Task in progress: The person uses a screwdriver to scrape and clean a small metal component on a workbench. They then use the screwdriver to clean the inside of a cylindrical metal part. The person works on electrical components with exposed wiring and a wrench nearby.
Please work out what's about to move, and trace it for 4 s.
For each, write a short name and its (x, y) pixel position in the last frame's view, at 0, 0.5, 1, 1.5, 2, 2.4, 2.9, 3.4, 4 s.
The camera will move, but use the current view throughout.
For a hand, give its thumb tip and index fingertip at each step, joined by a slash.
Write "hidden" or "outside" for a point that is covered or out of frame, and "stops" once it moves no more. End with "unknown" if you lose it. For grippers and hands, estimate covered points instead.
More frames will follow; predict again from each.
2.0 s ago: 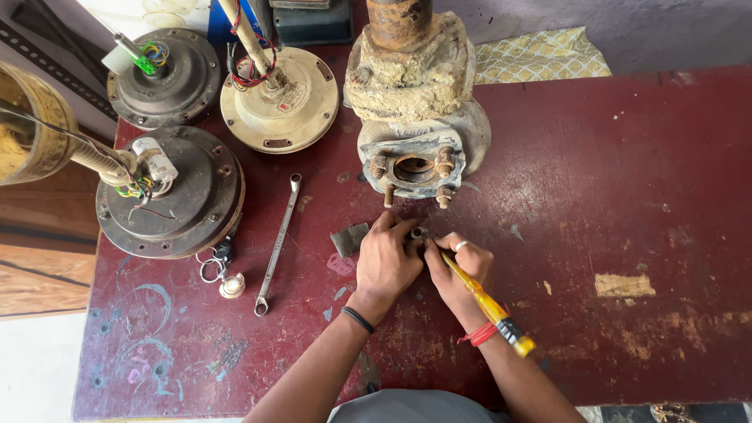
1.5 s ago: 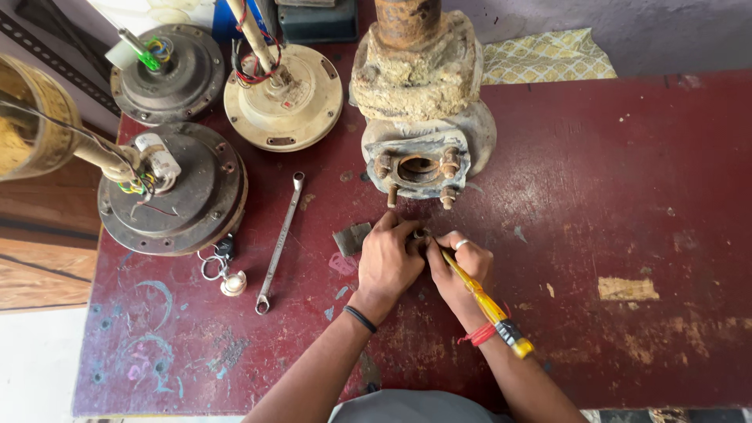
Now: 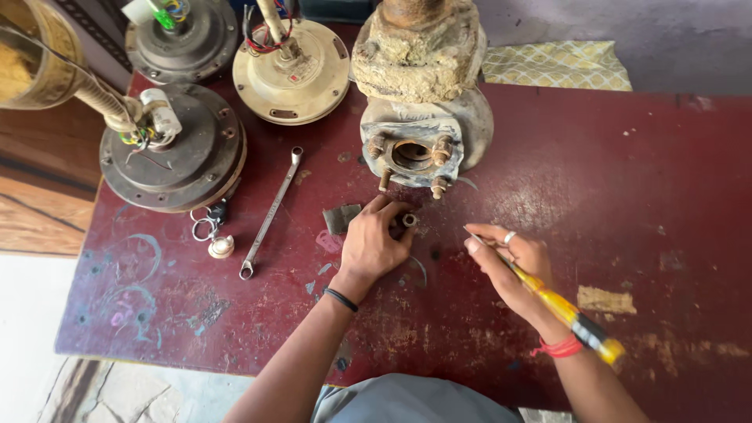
yellow-handled screwdriver: (550, 298) (469, 273) (460, 277) (458, 278) (450, 280) (456, 284) (459, 282) stops
small cylindrical metal part: (407, 222) (403, 206) stops
left hand: (411, 229)/(408, 207) (405, 212)/(401, 189) (406, 213)/(403, 194) stops
right hand: (473, 243)/(469, 228) (425, 219)/(428, 211) (421, 222)/(425, 215) (420, 225)/(424, 217) (416, 226)/(419, 219) (420, 225)/(426, 223) stops

